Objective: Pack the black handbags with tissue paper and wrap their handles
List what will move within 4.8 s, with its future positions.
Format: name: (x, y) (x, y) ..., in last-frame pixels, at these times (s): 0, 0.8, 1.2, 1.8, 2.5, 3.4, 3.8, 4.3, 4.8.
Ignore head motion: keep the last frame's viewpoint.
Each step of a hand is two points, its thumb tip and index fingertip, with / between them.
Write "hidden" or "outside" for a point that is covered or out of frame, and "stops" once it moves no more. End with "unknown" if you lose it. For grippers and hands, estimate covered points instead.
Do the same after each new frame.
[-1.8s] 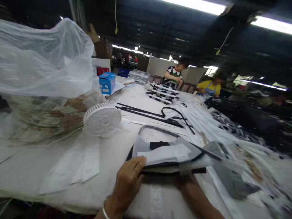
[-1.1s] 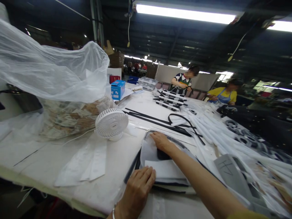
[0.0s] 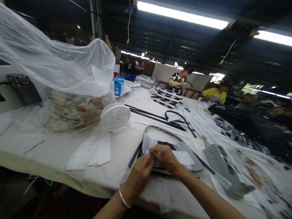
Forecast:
left hand: (150, 165)/(156, 160) (146, 169)/(157, 162) (145, 166)/(156, 161) (149, 168)/(158, 162) (149, 170)/(159, 162) (151, 172)/(157, 165) (147, 170)/(156, 164) (146, 174)/(157, 167) (151, 167)/(155, 163)
right hand: (151, 151)/(147, 152) (162, 150)/(159, 151) (155, 139)/(156, 144) unknown

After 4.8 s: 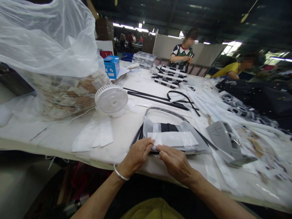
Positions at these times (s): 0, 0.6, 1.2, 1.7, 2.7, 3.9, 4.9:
left hand: (151, 146)/(156, 142) (154, 147)/(156, 146) (156, 150)/(155, 147) (154, 147)/(155, 148) (153, 144)/(155, 144) (159, 157)/(161, 144) (156, 152)/(161, 143)
right hand: (161, 155)/(158, 156) (162, 150)/(158, 153) (157, 141)/(159, 146) (162, 160)/(160, 165) (156, 142)/(158, 145) (157, 137)/(158, 140) unknown

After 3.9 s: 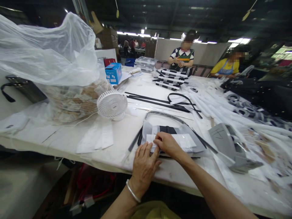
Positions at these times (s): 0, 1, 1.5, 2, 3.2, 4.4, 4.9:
strip of clear tape: hidden hidden (263, 164) (247, 173) (146, 139) (151, 140) hidden
left hand: (157, 160)/(159, 146) (154, 155)/(160, 146) (155, 155)/(159, 146) (160, 163)/(160, 147) (157, 157)/(160, 147) (162, 163)/(159, 145) (168, 146)/(163, 130)

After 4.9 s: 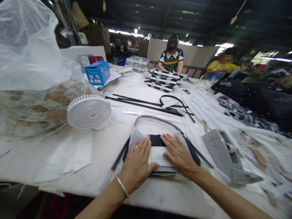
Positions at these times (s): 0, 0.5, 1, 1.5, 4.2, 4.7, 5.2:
white and brown hang tags on a string: hidden hidden hidden hidden (283, 140) outside outside
left hand: (158, 163)/(152, 142) (150, 150)/(147, 134) (145, 146)/(142, 134) (150, 180)/(150, 154) unknown
right hand: (162, 153)/(160, 137) (166, 151)/(163, 135) (167, 158)/(165, 140) (168, 179)/(168, 157) (283, 139)/(280, 139) (288, 119)/outside outside

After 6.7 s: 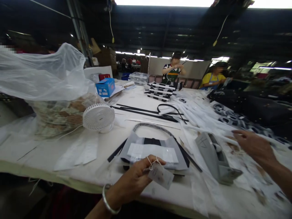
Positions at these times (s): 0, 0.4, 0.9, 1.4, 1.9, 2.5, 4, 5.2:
white and brown hang tags on a string: (161, 175) (156, 191) (157, 210) (142, 206) (130, 209) (123, 190) (117, 176) (132, 176)
left hand: (160, 173)/(164, 166) (155, 187)/(162, 183) unknown
right hand: (230, 133)/(229, 136) (155, 178)/(147, 168) (161, 196)/(158, 197) (148, 196)/(146, 196) (141, 183)/(147, 191) (126, 173)/(129, 184) (125, 149)/(130, 163) (128, 158)/(131, 163)

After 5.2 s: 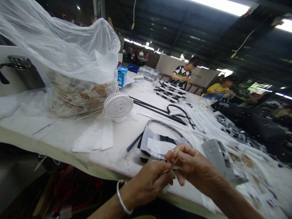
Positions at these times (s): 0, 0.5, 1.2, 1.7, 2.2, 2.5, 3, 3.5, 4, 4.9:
white and brown hang tags on a string: (173, 170) (164, 154) (159, 137) (158, 136) (154, 129) (151, 123) (145, 120) (145, 121) (144, 124) (139, 115)
left hand: (175, 174)/(179, 187) (140, 131)/(142, 135) (146, 127)/(148, 126) (144, 129)/(144, 131) (142, 121)/(142, 123) (144, 120)/(143, 123) (143, 117)/(144, 120) (144, 116)/(144, 120) (144, 118)/(145, 119) (137, 113)/(137, 116)
right hand: (177, 153)/(174, 158) (161, 129)/(159, 131) (146, 124)/(152, 129) (146, 123)/(151, 130) (149, 126)/(150, 127) (152, 124)/(149, 122) (148, 118)/(145, 119) (144, 119)/(144, 122) (144, 124)/(147, 126) (145, 119)/(144, 120)

